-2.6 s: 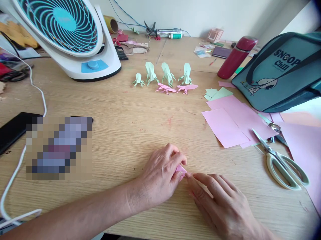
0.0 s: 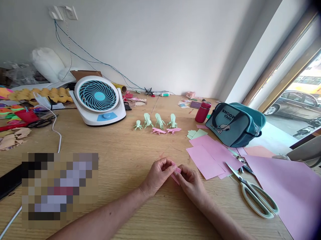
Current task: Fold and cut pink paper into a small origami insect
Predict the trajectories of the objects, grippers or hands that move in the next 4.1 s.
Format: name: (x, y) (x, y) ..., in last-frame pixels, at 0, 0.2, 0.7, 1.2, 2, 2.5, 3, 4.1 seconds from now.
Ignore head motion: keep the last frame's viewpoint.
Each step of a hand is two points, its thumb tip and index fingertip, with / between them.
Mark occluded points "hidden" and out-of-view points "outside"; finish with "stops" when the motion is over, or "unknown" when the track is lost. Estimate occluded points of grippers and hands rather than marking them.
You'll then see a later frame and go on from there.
left hand: (178, 166)/(175, 170) (178, 167)/(174, 171) (176, 167)/(173, 172) (175, 166)/(173, 171) (176, 165)/(176, 168) (179, 169)/(178, 169) (179, 171)/(176, 172) (177, 174)/(178, 176)
right hand: (174, 170)/(178, 181) (173, 172)/(177, 181) (172, 172)/(175, 182) (173, 172)/(176, 182) (176, 170)/(178, 181) (177, 171)/(177, 184) (176, 174)/(172, 181) (178, 176)/(171, 179)

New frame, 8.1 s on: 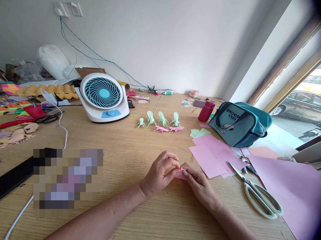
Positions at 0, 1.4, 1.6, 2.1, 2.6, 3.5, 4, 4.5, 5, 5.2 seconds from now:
left hand: (178, 169)/(180, 170) (181, 168)/(179, 172) (177, 164)/(176, 168) (180, 166)/(177, 170) (181, 166)/(177, 168) (181, 167)/(179, 167) (185, 172)/(179, 173) (184, 170)/(180, 174) stops
right hand: (183, 170)/(176, 177) (184, 167)/(182, 179) (181, 171)/(177, 178) (179, 173)/(178, 178) (179, 173)/(177, 178) (180, 173)/(181, 177) (180, 174)/(185, 179) stops

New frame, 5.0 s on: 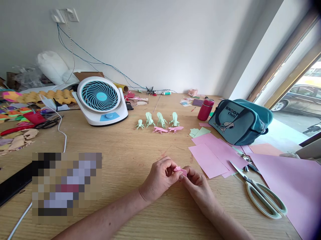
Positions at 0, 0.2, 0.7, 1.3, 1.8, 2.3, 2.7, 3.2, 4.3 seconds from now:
folded pink origami paper: (181, 171) (181, 173) (181, 173) (181, 176) (183, 181) (184, 184) (185, 177) (180, 175) (182, 171)
left hand: (181, 171)/(177, 174) (182, 170)/(179, 174) (178, 166)/(173, 175) (183, 172)/(178, 176) (184, 181)/(185, 183) (186, 186)/(187, 187) (183, 177)/(182, 180) (185, 169)/(180, 175) (179, 175)/(186, 172)
right hand: (178, 176)/(182, 181) (178, 175)/(183, 181) (177, 177)/(182, 182) (177, 177)/(181, 187) (183, 178)/(177, 176) (185, 177)/(178, 176) (182, 179)/(176, 179) (180, 174)/(181, 181) (190, 180)/(187, 182)

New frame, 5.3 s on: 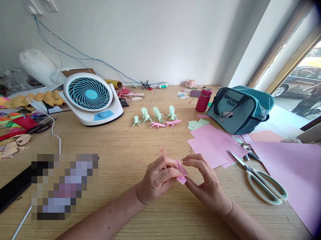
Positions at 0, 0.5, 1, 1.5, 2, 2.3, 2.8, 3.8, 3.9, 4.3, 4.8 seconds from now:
folded pink origami paper: (182, 173) (188, 187) (186, 181) (181, 170) (182, 170) (182, 169) (182, 168) (181, 173) (181, 173) (180, 170) (179, 166)
left hand: (181, 176)/(187, 175) (183, 184)/(195, 184) (185, 178)/(190, 179) (182, 164)/(178, 168) (181, 161)/(176, 169) (184, 165)/(179, 169) (182, 163)/(183, 169) (182, 166)/(179, 173) (181, 163)/(179, 172) (182, 164)/(178, 169) (181, 162)/(178, 165)
right hand: (185, 175)/(183, 166) (186, 177)/(182, 178) (184, 176)/(184, 180) (180, 169)/(185, 177) (181, 167)/(185, 177) (179, 169)/(184, 176) (179, 167)/(184, 176) (174, 174)/(183, 181) (174, 174)/(182, 181) (177, 169)/(183, 178) (176, 169)/(182, 179)

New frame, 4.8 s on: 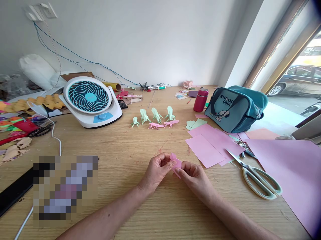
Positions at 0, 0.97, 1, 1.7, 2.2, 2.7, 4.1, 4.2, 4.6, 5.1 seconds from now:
left hand: (178, 161)/(176, 163) (173, 156)/(167, 163) (173, 156)/(167, 163) (179, 166)/(171, 171) (176, 161)/(171, 168) (173, 158)/(168, 165) (179, 170)/(179, 171) (180, 170)/(179, 172) (176, 162)/(173, 161) (178, 163)/(174, 165)
right hand: (174, 168)/(179, 178) (173, 172)/(175, 181) (173, 172)/(175, 181) (172, 174)/(178, 182) (172, 175)/(177, 184) (171, 173)/(177, 187) (182, 164)/(180, 156) (181, 163)/(180, 165) (180, 163)/(178, 166) (181, 164)/(181, 164)

